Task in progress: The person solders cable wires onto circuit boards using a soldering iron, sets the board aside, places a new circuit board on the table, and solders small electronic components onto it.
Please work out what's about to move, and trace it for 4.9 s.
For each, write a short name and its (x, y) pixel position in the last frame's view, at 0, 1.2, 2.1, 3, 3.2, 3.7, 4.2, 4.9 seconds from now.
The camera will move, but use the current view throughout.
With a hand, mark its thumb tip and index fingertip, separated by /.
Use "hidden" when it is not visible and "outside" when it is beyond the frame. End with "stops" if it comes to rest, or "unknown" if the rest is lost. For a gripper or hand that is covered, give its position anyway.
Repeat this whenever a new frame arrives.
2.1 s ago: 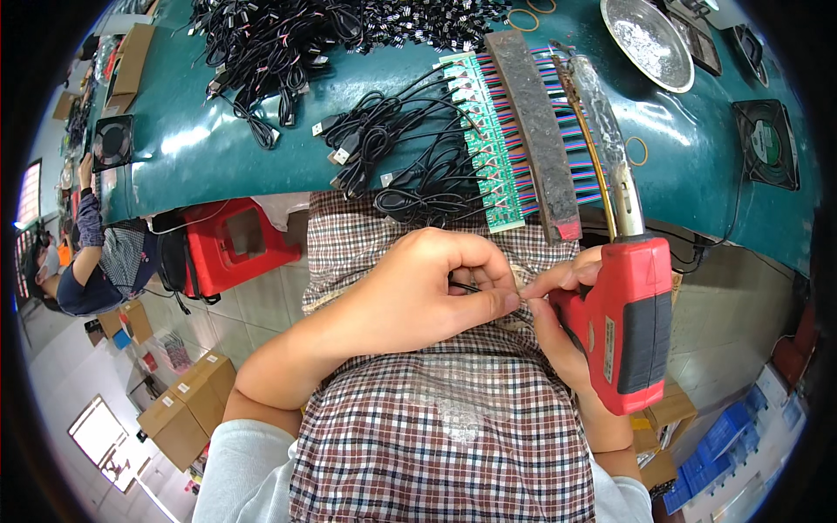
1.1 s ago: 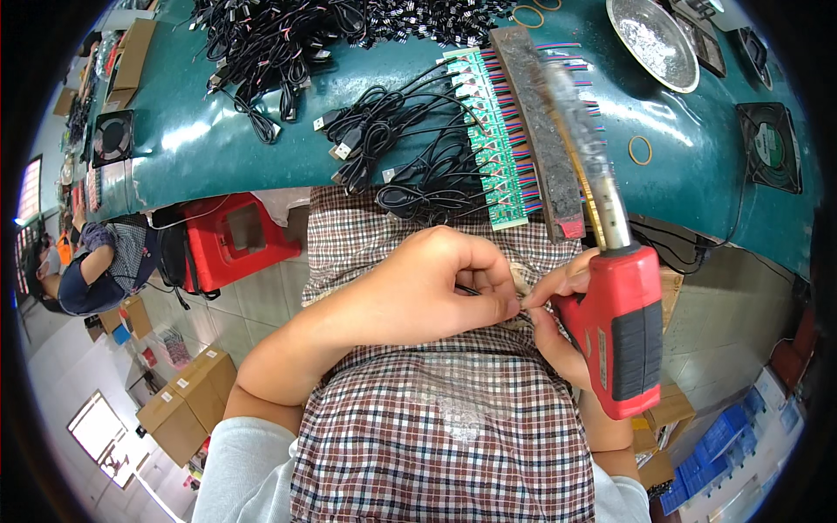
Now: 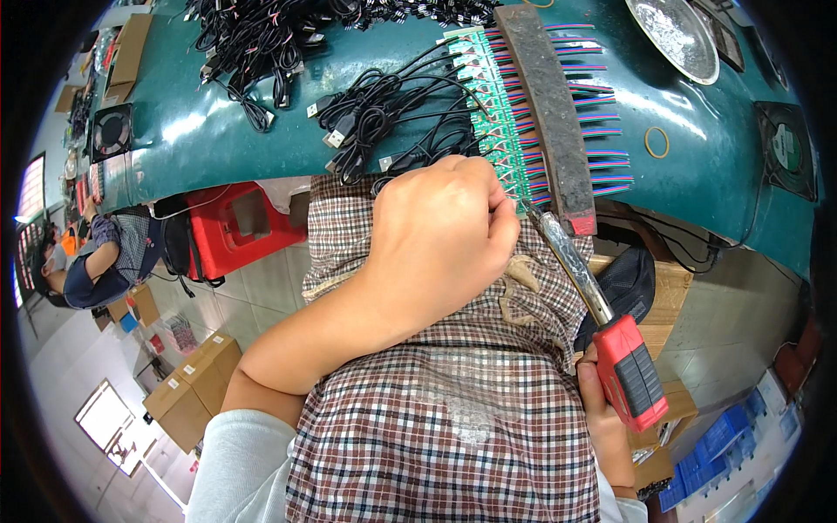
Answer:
red soldering gun: (619, 344) (640, 358) (657, 350) (615, 357) (615, 357) (642, 359) (696, 323) (601, 128)
black USB cable: hidden hidden (393, 200) hidden hidden hidden hidden (457, 214)
dark metal bar: (551, 116) (551, 116) (551, 116) (551, 116) (551, 116) (551, 116) (551, 116) (552, 98)
left hand: (500, 200)/(484, 206) (500, 202)/(497, 196) (507, 205)/(511, 195) (496, 208)/(488, 206) (497, 208)/(487, 205) (498, 207)/(488, 204) (499, 215)/(491, 213) (468, 80)/(441, 39)
right hand: (571, 368)/(586, 351) (584, 375)/(595, 359) (601, 368)/(619, 344) (571, 378)/(589, 358) (574, 373)/(591, 361) (589, 374)/(603, 364) (640, 333)/(650, 317) (559, 160)/(613, 127)

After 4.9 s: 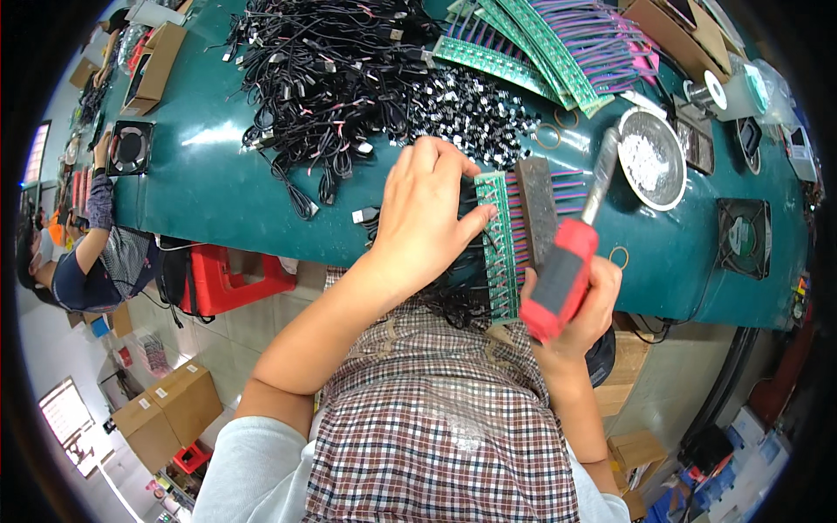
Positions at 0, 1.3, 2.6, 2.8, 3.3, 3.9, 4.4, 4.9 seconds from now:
red soldering gun: (572, 248) (699, 326) (713, 368) (694, 305) (668, 285) (627, 307) (643, 291) (691, 339)
green circuit board with black cables: (498, 246) (188, 147) stops
dark metal bar: (539, 222) (638, 271) (663, 249) (622, 236) (588, 258) (566, 265) (562, 268) (562, 275)
green circuit board with colored wires: hidden hidden (554, 208) (530, 242) (517, 268) stops
left hand: (478, 203)/(465, 168) (207, 163)/(198, 146) (549, 243)/(527, 223) (528, 276)/(507, 265) (518, 289)/(497, 274) (512, 291)/(503, 271) (495, 261)/(492, 252) (467, 167)/(469, 155)
right hand: (537, 268)/(580, 251) (622, 317)/(668, 309) (614, 317)/(693, 312) (591, 283)/(683, 289) (573, 302)/(640, 285) (556, 308)/(620, 299) (571, 305)/(621, 295) (615, 343)/(654, 326)

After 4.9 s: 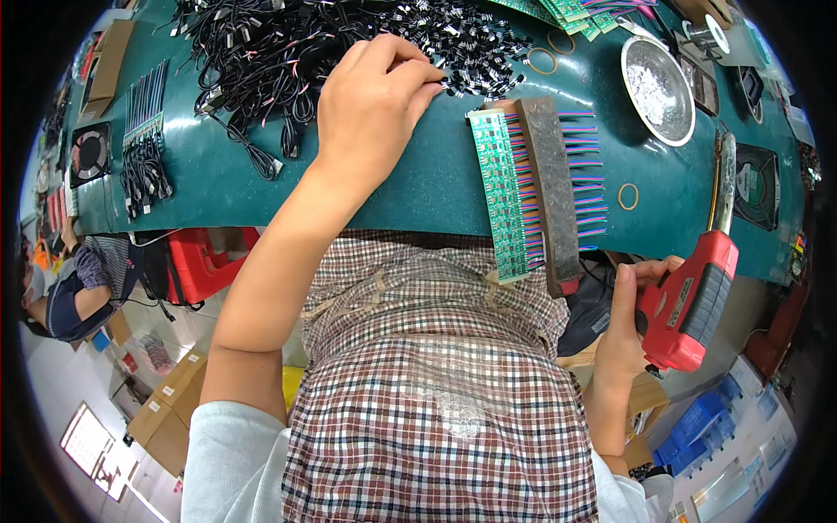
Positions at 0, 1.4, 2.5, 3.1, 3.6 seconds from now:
red soldering gun: (704, 268) (694, 298) (664, 302) (646, 287) (620, 275)
small black electronic component: (442, 82) (466, 122) (466, 129) stops
left hand: (431, 86)/(433, 72) (457, 132)/(462, 115) (459, 139)/(459, 130) stops
right hand: (619, 272)/(661, 252) (611, 308)/(656, 282) (587, 331)/(621, 297) (580, 354)/(591, 331) (560, 322)/(577, 299)

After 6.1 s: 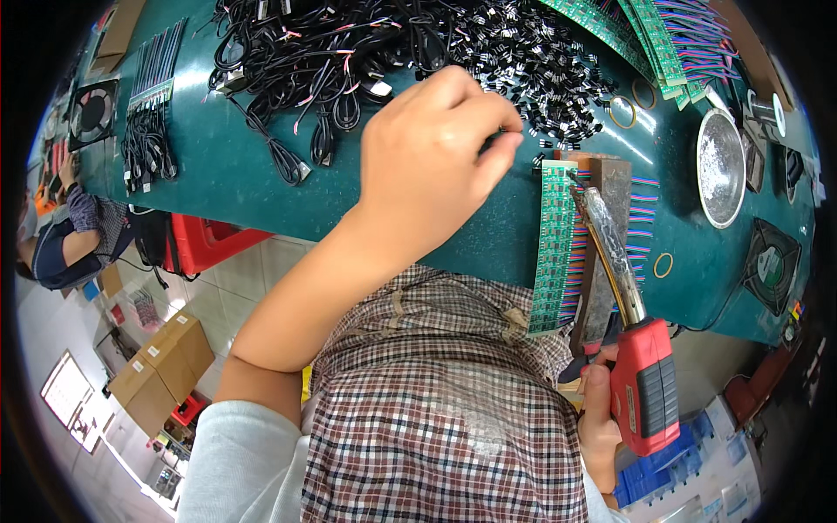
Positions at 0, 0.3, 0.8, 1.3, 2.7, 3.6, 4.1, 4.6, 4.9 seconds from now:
red soldering gun: (643, 350) (647, 351) (649, 349) (647, 351) (629, 350) (621, 351) (638, 359) (626, 352) (623, 349)
small black electronic component: hidden (514, 125) (514, 116) (516, 169) (538, 189) stops
small black electronic component: hidden hidden hidden hidden hidden hidden hidden (517, 118) (505, 151)
left hand: (499, 131)/(506, 121) (500, 131)/(495, 121) (498, 122)/(493, 113) (503, 171)/(513, 155) (521, 191)/(527, 179) (522, 192)/(526, 178) (503, 148)/(507, 136) (504, 122)/(500, 116) (492, 158)/(494, 146)
right hand: (589, 369)/(606, 353) (580, 375)/(599, 356) (597, 369)/(613, 350) (582, 375)/(598, 356) (570, 375)/(588, 360) (567, 377)/(585, 361) (577, 378)/(597, 362) (569, 376)/(587, 362) (568, 374)/(586, 360)

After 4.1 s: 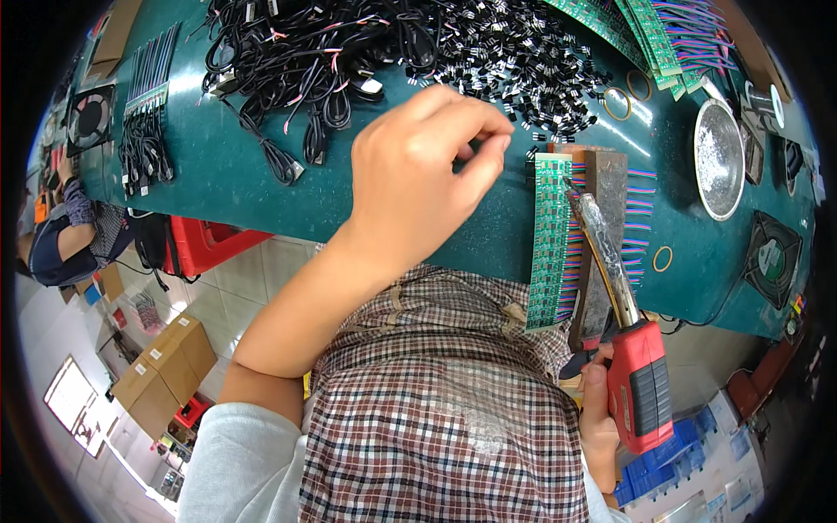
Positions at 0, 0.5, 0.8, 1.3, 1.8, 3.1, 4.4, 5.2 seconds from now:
red soldering gun: (638, 353) (626, 346) (623, 343) (628, 359) (620, 352) (621, 361) (641, 367) (626, 362)
small black electronic component: hidden (509, 110) (498, 144) (534, 199) (536, 196) (534, 197) hidden hidden
small black electronic component: hidden hidden hidden hidden hidden hidden (514, 198) (531, 207)
left hand: (495, 141)/(500, 129) (497, 115)/(492, 109) (484, 151)/(487, 139) (517, 203)/(523, 191) (518, 199)/(524, 188) (521, 199)/(525, 186) (500, 197)/(501, 187) (520, 207)/(506, 188)

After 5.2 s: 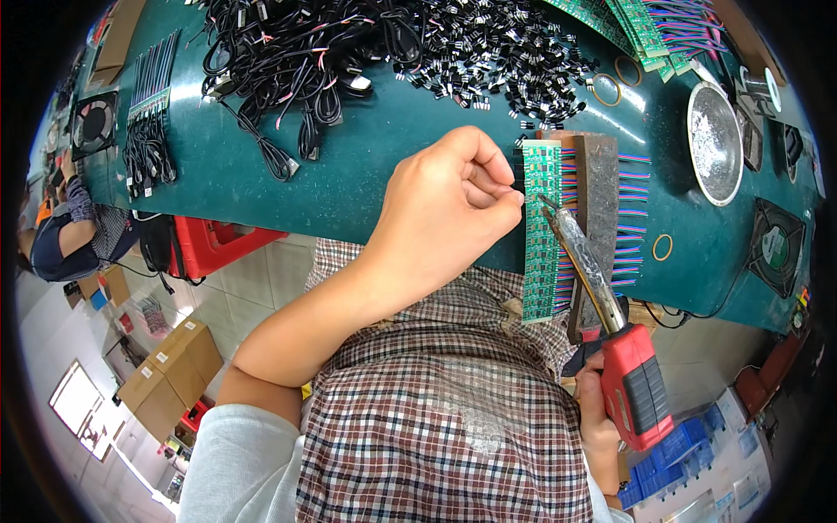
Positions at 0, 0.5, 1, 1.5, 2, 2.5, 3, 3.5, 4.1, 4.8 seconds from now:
small black electronic component: hidden hidden hidden hidden hidden hidden (495, 106) (489, 152) (518, 210) (521, 212)
left hand: (513, 197)/(498, 179) (513, 195)/(498, 179) (513, 194)/(498, 180) (514, 193)/(498, 181) (514, 195)/(498, 183) (499, 173)/(487, 167) (480, 111)/(485, 100) (479, 157)/(473, 150) (507, 215)/(509, 200) (509, 216)/(502, 198)

